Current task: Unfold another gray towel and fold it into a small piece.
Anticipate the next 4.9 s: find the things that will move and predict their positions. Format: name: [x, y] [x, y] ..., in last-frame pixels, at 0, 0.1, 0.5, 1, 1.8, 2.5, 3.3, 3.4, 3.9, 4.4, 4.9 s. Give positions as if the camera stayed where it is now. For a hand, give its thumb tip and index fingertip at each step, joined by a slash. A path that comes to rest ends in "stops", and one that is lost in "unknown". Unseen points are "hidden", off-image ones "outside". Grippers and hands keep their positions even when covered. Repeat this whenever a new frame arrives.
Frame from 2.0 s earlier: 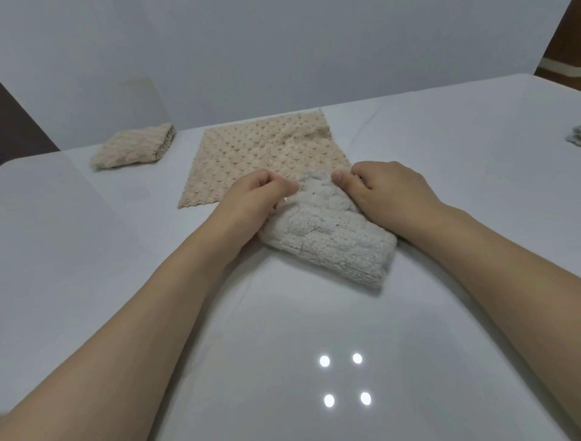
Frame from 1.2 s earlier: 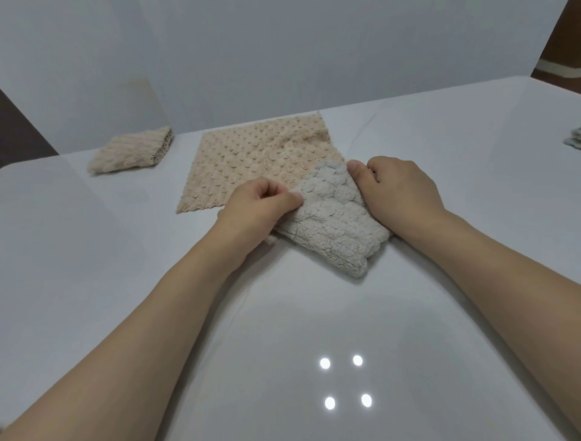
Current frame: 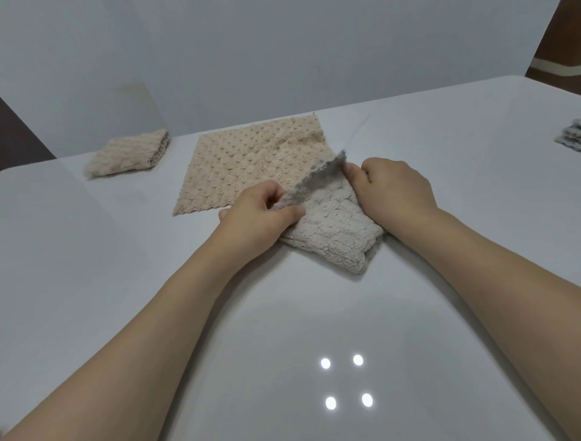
gray textured towel: [330, 215] [329, 212] [324, 215] [336, 208] [346, 195] [335, 203] [336, 207] [336, 206] [353, 200] [392, 133] [358, 109]
left hand: [308, 205]/[288, 209] [309, 201]/[288, 202] [297, 196]/[272, 201] [306, 213]/[290, 211] [333, 234]/[324, 224] [317, 255]/[323, 231] [337, 249]/[325, 237] [350, 268]/[326, 238] [351, 224]/[338, 237] [361, 157]/[362, 158] [337, 130]/[346, 134]
right hand: [347, 159]/[370, 190] [347, 158]/[371, 189] [351, 164]/[376, 190] [363, 158]/[385, 186] [367, 157]/[381, 184] [368, 158]/[383, 183] [370, 157]/[383, 182] [369, 157]/[383, 182] [384, 144]/[396, 180] [426, 125]/[435, 107] [387, 112]/[383, 99]

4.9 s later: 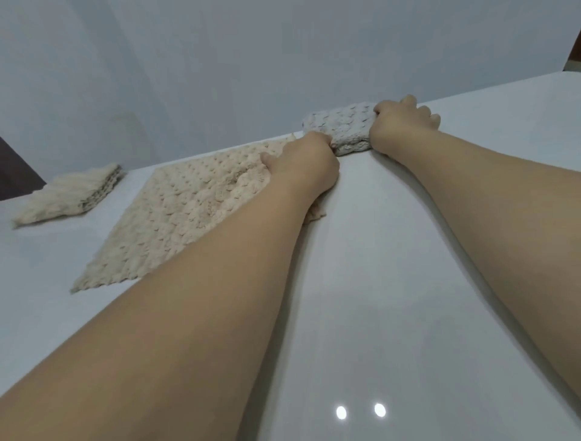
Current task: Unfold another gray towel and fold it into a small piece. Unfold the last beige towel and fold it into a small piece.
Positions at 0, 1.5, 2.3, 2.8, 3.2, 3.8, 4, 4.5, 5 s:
beige textured towel: [198, 205] [148, 203] outside outside outside outside stops
left hand: [319, 156]/[331, 160] [12, 154]/[35, 164] outside/[65, 264] [190, 370]/[198, 295] [119, 433]/[132, 327] unknown
right hand: [387, 129]/[382, 113] [223, 194]/[211, 193] [328, 256]/[327, 231] [239, 337]/[248, 270] [296, 387]/[308, 270] unknown

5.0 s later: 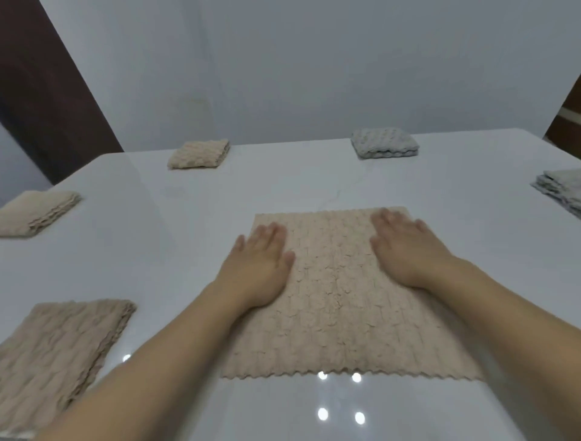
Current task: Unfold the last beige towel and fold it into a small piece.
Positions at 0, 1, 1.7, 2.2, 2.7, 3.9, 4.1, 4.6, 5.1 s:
beige textured towel: [338, 282] [338, 282] [338, 282] [345, 289] [348, 310] [340, 267] [337, 266] [339, 264] [335, 266]
left hand: [287, 251]/[279, 227] [298, 219]/[284, 192] [225, 301]/[202, 260] [262, 348]/[284, 320] [257, 336]/[256, 351] [275, 229]/[273, 236] [275, 228]/[274, 231] [276, 220]/[271, 225] [264, 231]/[265, 235]
right hand: [375, 235]/[376, 212] [356, 223]/[367, 195] [473, 290]/[483, 262] [437, 351]/[408, 336] [446, 378]/[450, 371] [408, 224]/[416, 243] [406, 222]/[407, 234] [410, 223]/[407, 228] [403, 219]/[398, 223]

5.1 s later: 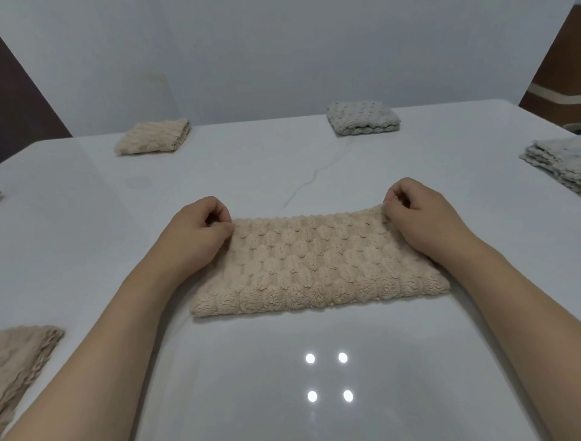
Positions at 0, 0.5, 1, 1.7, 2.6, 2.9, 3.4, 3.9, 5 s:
beige textured towel: [314, 260] [314, 251] [334, 249] [316, 250] [312, 249] [314, 249] [314, 249] [314, 249] [298, 254]
left hand: [229, 223]/[230, 228] [229, 211]/[228, 217] [285, 214]/[282, 189] [301, 239]/[296, 208] [257, 242]/[251, 215] [251, 236]/[237, 212] [289, 243]/[278, 214] [239, 248]/[230, 221] [245, 262]/[227, 233]
right hand: [389, 201]/[384, 205] [388, 193]/[386, 195] [389, 194]/[380, 202] [328, 231]/[330, 203] [365, 231]/[368, 203] [361, 215]/[366, 185] [342, 233]/[344, 205] [403, 237]/[403, 208] [355, 219]/[349, 196]

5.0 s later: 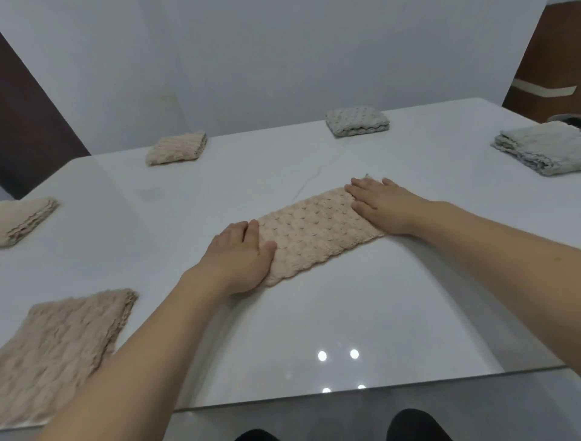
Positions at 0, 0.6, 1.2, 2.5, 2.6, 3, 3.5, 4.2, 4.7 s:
beige textured towel: [310, 232] [321, 258] [307, 266] [304, 227] [304, 227] [303, 229] [303, 211] [307, 201] [310, 197]
left hand: [270, 239]/[252, 219] [267, 311]/[263, 309] [263, 314]/[251, 327] [263, 197]/[261, 211] [264, 195]/[262, 209] [268, 194]/[263, 209] [279, 193]/[276, 199] [286, 199]/[279, 182] [265, 201]/[280, 199]
right hand: [355, 202]/[349, 185] [339, 278]/[329, 279] [341, 324]/[334, 312] [318, 185]/[315, 193] [307, 179]/[319, 193] [286, 194]/[305, 198] [299, 179]/[309, 187] [312, 172]/[325, 178] [320, 169]/[332, 177]

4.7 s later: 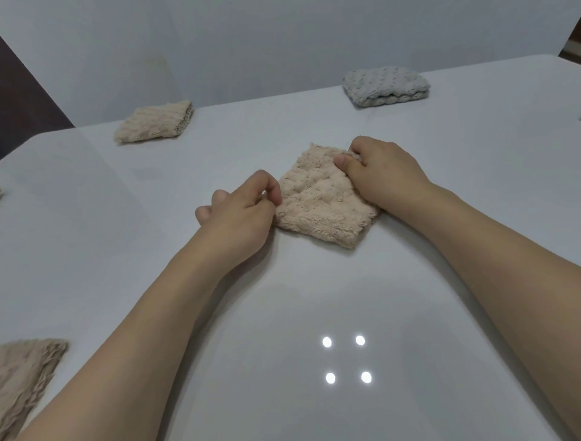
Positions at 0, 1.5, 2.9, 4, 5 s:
beige textured towel: [323, 195] [318, 190] [321, 199] [314, 204] [417, 294]
left hand: [258, 201]/[279, 198] [312, 232]/[307, 213] [322, 213]/[312, 221] [273, 161]/[268, 191] [350, 268]/[334, 305]
right hand: [338, 153]/[354, 164] [339, 157]/[353, 169] [342, 155]/[356, 169] [325, 130]/[326, 151] [444, 215]/[426, 224]

